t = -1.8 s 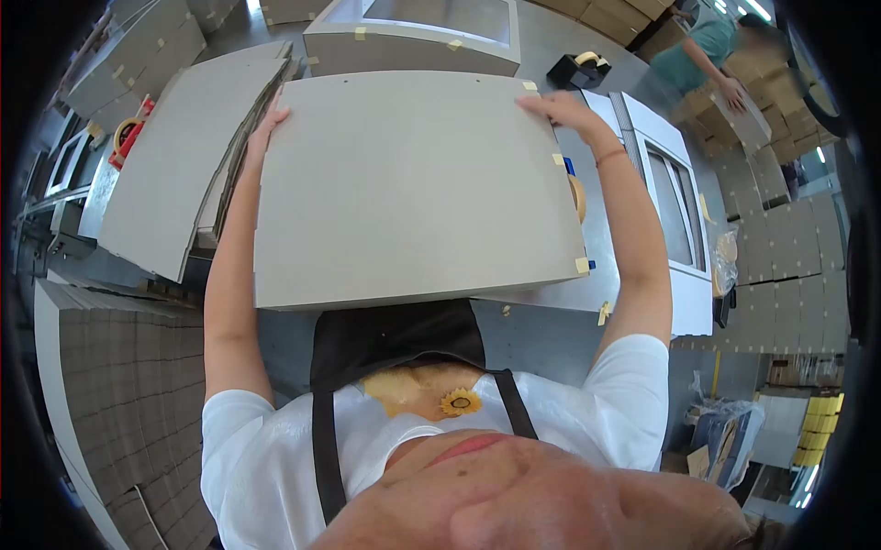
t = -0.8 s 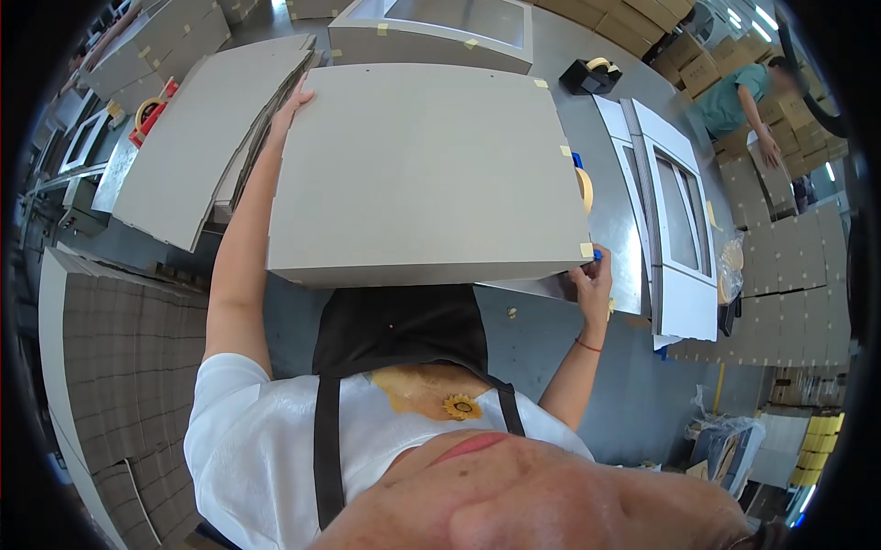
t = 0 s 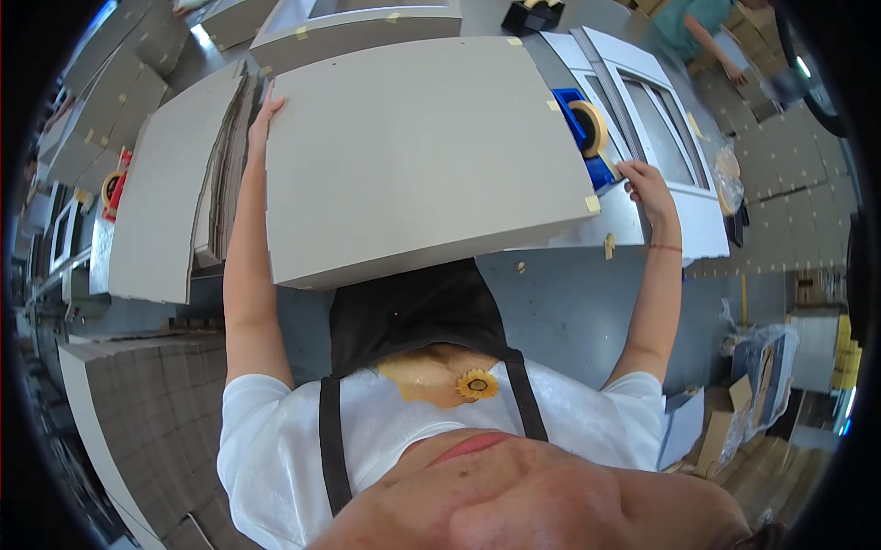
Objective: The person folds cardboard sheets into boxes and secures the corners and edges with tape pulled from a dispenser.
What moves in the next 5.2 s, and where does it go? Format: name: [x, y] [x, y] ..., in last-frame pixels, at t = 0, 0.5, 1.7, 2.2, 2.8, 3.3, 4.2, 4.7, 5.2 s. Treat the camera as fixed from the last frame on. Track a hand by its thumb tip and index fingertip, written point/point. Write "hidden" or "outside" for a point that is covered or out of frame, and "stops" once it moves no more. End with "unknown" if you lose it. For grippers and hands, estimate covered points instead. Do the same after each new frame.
taped grey cardboard box: [420, 157] [418, 161] [419, 147] [374, 163] [377, 162] [385, 157] [401, 154] [412, 141] [422, 147]
short strip of masking tape: hidden [605, 159] [530, 43] [286, 80] [287, 78] [299, 59] stops
left hand: [279, 97]/[279, 86] [275, 94]/[279, 81] [284, 97]/[278, 80] [281, 96]/[269, 82] [288, 98]/[287, 82] [290, 96]/[288, 81] [286, 170]/[280, 138] [289, 163]/[283, 129] [288, 162]/[282, 128]
right hand: [622, 161]/[617, 169] [613, 161]/[611, 165] [532, 37]/[531, 9] [268, 75]/[273, 55] [271, 82]/[285, 59] [302, 70]/[321, 60] [582, 141]/[576, 131] [619, 162]/[622, 158] [620, 159]/[615, 165]

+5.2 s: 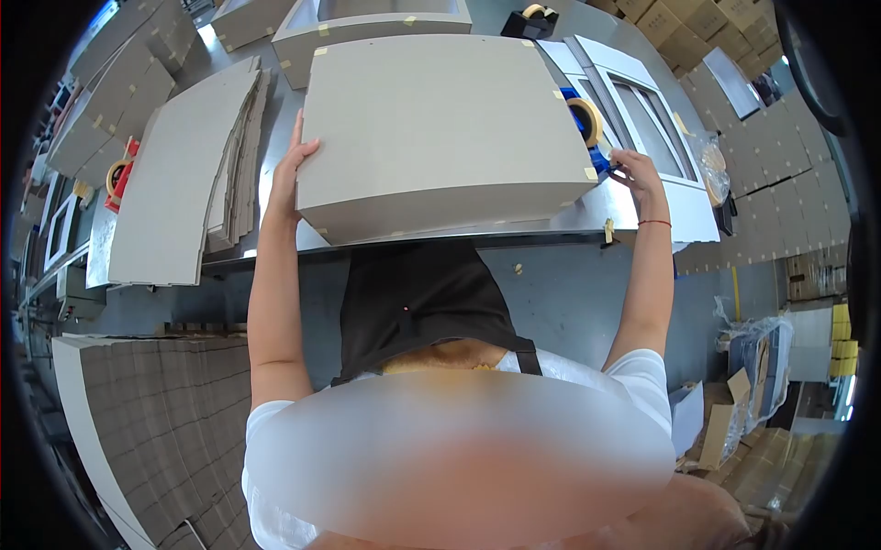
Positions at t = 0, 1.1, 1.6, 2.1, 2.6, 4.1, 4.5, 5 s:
taped grey cardboard box: [440, 133] [451, 145] [414, 136] [380, 157] [375, 163] [448, 145] [452, 145] [457, 145]
short strip of masking tape: hidden [607, 155] [645, 139] [303, 102] [311, 106] stops
left hand: [316, 140]/[307, 112] [316, 139]/[310, 115] [317, 140]/[308, 110] [314, 140]/[283, 113] [318, 140]/[307, 105] [320, 193]/[302, 157] stops
right hand: [614, 151]/[610, 157] [613, 168]/[614, 160] [640, 138]/[641, 126] [294, 96]/[295, 82] [302, 104]/[311, 89] [622, 151]/[623, 158] [607, 144]/[607, 153] [615, 169]/[620, 164]

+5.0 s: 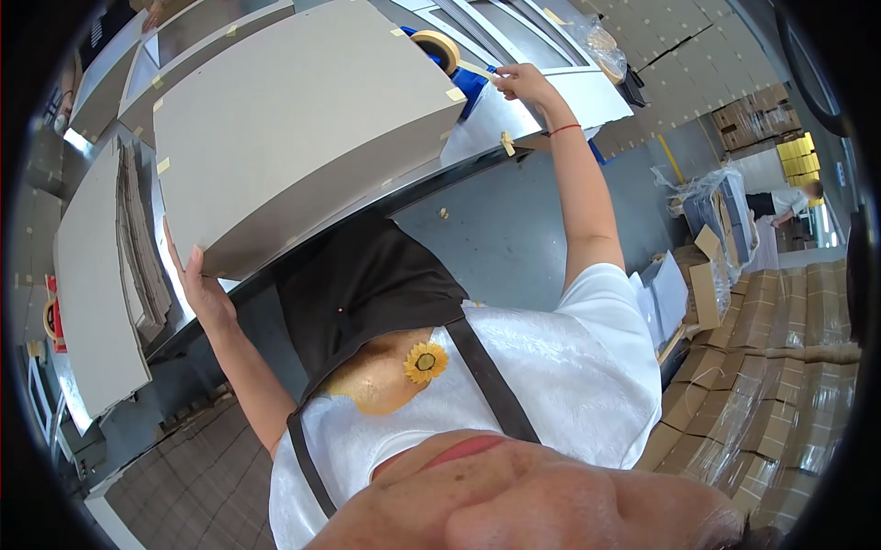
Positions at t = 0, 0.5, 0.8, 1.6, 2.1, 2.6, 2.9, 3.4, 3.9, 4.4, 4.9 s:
taped grey cardboard box: [296, 131] [282, 128] [237, 174] [232, 222] [232, 222] [232, 222] [232, 222] [282, 128] [273, 32] [221, 68] [167, 73]
short strip of masking tape: [476, 70] [482, 28] [190, 168] [179, 254] [183, 250] [183, 250] [183, 250] [183, 250] hidden hidden hidden
left hand: [192, 247]/[172, 223] [196, 244]/[173, 220] [199, 240]/[172, 215] [171, 251]/[185, 255] [204, 249]/[218, 254] [207, 274]/[191, 246] [166, 271]/[176, 233] [167, 231]/[177, 207] [177, 206]/[191, 164] [107, 224]/[111, 192] [165, 163]/[172, 151]
right hand: [491, 80]/[496, 74] [484, 27]/[490, 15] [194, 153]/[192, 135] [165, 253]/[168, 234] [190, 220]/[186, 198] [223, 247]/[193, 228] [178, 301]/[132, 346] [473, 116]/[472, 103] outside [431, 27]/[411, 16] [153, 40]/outside

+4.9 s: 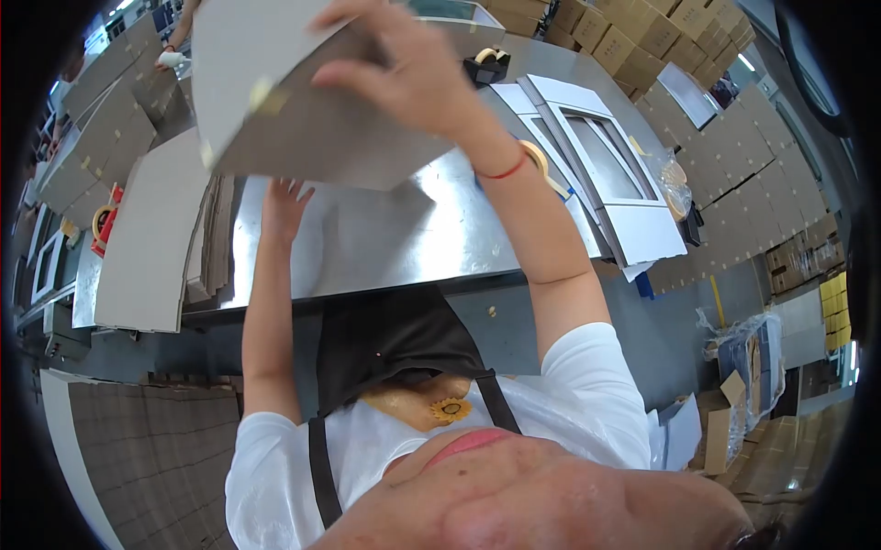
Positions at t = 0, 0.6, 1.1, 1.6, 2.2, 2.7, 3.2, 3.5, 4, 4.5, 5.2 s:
taped grey cardboard box: [317, 96] [363, 97] [355, 85] stops
cardboard sheet with window cutout: [606, 159] [606, 159] [606, 159] [606, 159] [610, 169] [641, 199] [638, 119] [536, 99] [349, 173] [351, 197] [338, 188]
left hand: [277, 166]/[284, 158] [255, 266]/[238, 243] [148, 325]/[125, 332] [182, 313]/[157, 304] [293, 270]/[289, 246] [600, 249]/[631, 233] outside [237, 88]/[270, 55] [213, 259]/[221, 242] [235, 237]/[231, 225] [245, 249]/[228, 235]
right hand: [333, 73]/[329, 27] [299, 112]/[283, 99] [319, 223]/[310, 206] [477, 192]/[482, 175] [623, 261]/[623, 247] [643, 289]/[641, 277] [634, 210]/[644, 215] [660, 133]/[693, 150] [529, 148]/[556, 109] [469, 194]/[506, 155] [471, 206]/[489, 175]

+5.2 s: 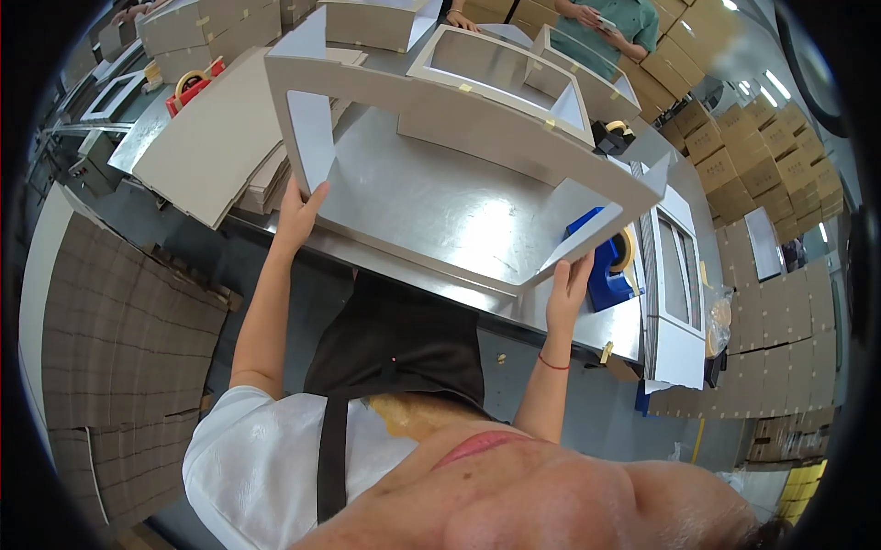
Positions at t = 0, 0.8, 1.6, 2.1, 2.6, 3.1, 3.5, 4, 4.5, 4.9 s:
plain grey cardboard sheet: [213, 137] [223, 140] [231, 136] [236, 130] [233, 133] [230, 130] [157, 142] [67, 108] [292, 22] [526, 62]
left hand: [326, 188]/[314, 165] [184, 192]/[167, 191] [142, 167]/[128, 164] [144, 166]/[136, 171] [143, 170]/[138, 178] [127, 178]/[129, 185] [91, 197]/[103, 195] unknown
right hand: [562, 263]/[587, 243] [550, 314]/[552, 299] [436, 320]/[439, 305] [397, 320]/[397, 305] [302, 283]/[303, 257] [260, 186]/[257, 181] [203, 179]/[195, 137] [125, 137]/[108, 39] unknown

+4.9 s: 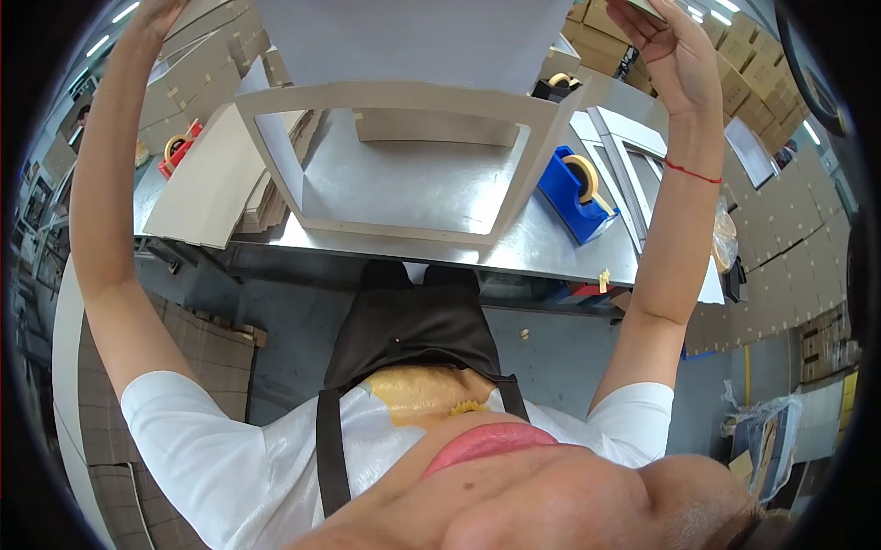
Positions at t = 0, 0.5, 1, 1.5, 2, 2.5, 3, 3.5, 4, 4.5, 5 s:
plain grey cardboard sheet: [413, 41] [389, 79] [387, 102] [385, 102] [399, 112] [401, 120] [398, 120] [386, 119] [384, 120] [400, 118] [404, 115]
left hand: outside [268, 24]/[267, 29] [287, 51]/[288, 55] [294, 50]/[293, 43] [294, 45]/[295, 37] [301, 47]/[296, 43] [272, 23]/[275, 30] [331, 91]/[341, 60] [330, 85]/[338, 57] [329, 87]/[337, 60] [325, 80]/[337, 60]
right hand: outside [590, 33]/[567, 31] [551, 63]/[540, 60] [546, 77]/[542, 69] [543, 86]/[542, 75] [547, 91]/[541, 81] [549, 83]/[542, 73] [548, 83]/[542, 72] [552, 85]/[542, 76] [467, 97]/[477, 70] [466, 93]/[474, 67]

